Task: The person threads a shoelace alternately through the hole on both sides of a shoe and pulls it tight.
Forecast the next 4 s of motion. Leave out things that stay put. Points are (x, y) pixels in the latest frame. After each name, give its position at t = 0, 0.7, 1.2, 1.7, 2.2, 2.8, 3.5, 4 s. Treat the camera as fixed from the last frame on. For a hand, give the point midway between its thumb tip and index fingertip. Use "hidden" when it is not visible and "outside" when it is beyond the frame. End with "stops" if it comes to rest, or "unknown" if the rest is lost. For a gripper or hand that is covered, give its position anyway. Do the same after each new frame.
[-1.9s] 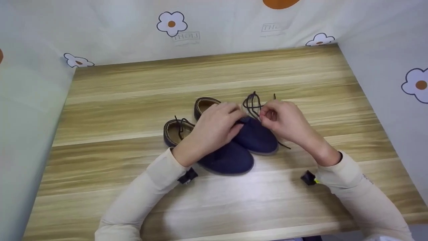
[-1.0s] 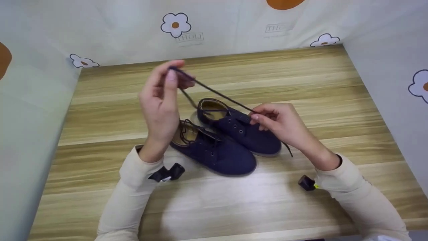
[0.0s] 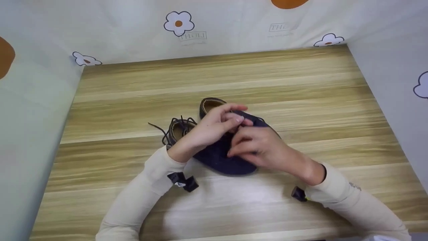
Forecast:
dark shoelace: (163, 133) (224, 178) (215, 185) (213, 188) (214, 193) (216, 193) (219, 190) (214, 195)
left hand: (242, 116) (229, 105) (230, 113) (230, 121) (234, 135) (240, 132) (243, 132) (246, 130)
right hand: (229, 155) (228, 174) (239, 134) (242, 129) (244, 131) (244, 131) (248, 133) (244, 139)

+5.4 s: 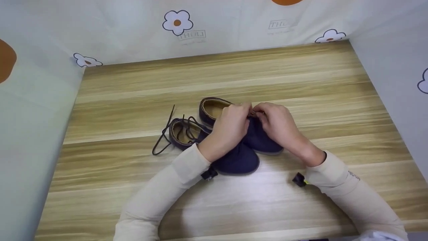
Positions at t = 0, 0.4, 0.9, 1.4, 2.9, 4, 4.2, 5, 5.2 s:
dark shoelace: (160, 142) (160, 141) (161, 141) (161, 141) (161, 141) (180, 109) (180, 110) (245, 99) (240, 101)
navy blue shoe: (251, 131) (253, 132) (254, 133) (252, 133) (245, 129) stops
left hand: (245, 118) (246, 112) (248, 113) (251, 118) (242, 119) (234, 118) (241, 123) (232, 102) (229, 101)

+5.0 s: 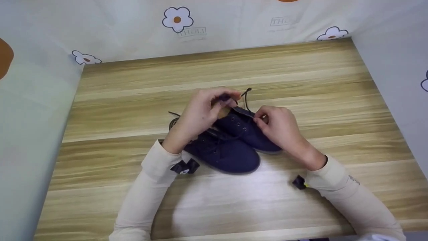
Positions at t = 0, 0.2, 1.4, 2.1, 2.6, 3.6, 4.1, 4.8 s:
dark shoelace: (246, 98) (241, 100) (233, 94) stops
left hand: (233, 100) (230, 100) (234, 108) (237, 110) (237, 118) (238, 125) (239, 125) (240, 128)
right hand: (253, 121) (253, 121) (252, 121) (240, 126) (240, 126) (241, 127) stops

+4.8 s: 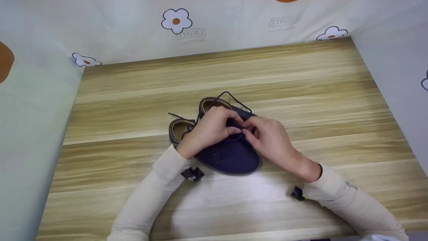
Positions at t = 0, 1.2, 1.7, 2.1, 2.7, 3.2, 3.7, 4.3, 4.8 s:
dark shoelace: (231, 96) (238, 101) (233, 99) (232, 100) (241, 105) (230, 102) (204, 83) (231, 115) (226, 102)
left hand: (239, 129) (233, 99) (218, 106) (225, 117) (237, 125) (221, 103) (194, 75) (230, 113) (220, 113)

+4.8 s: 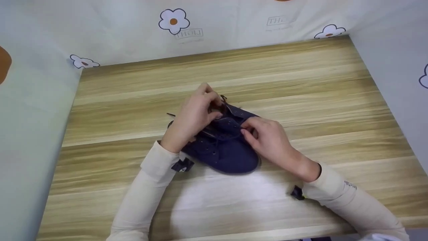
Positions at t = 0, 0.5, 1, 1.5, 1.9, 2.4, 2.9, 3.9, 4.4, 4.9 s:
dark shoelace: (224, 102) (227, 103) (232, 109) (243, 101) (248, 99) (256, 107) (260, 111) (228, 99) stops
left hand: (219, 113) (223, 139) (231, 113) (244, 85) (247, 82) (258, 100) (246, 107) (231, 113) (230, 111) (229, 110)
right hand: (240, 131) (240, 131) (242, 128) (244, 127) (248, 118) (246, 97) (244, 99) (241, 111) (236, 116) (235, 114)

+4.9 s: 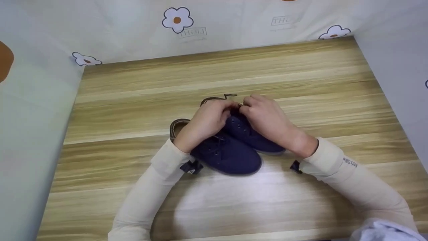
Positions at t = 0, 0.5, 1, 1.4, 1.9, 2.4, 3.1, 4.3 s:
dark shoelace: (230, 98) (230, 98) (230, 97) (233, 97) (231, 102) (209, 100) (230, 99) (230, 98)
left hand: (232, 111) (224, 115) (226, 116) (226, 117) (227, 116) (229, 109) (227, 115) (228, 123)
right hand: (238, 114) (220, 105) (235, 99) (235, 118) (235, 117) (213, 105) (232, 121) (232, 104)

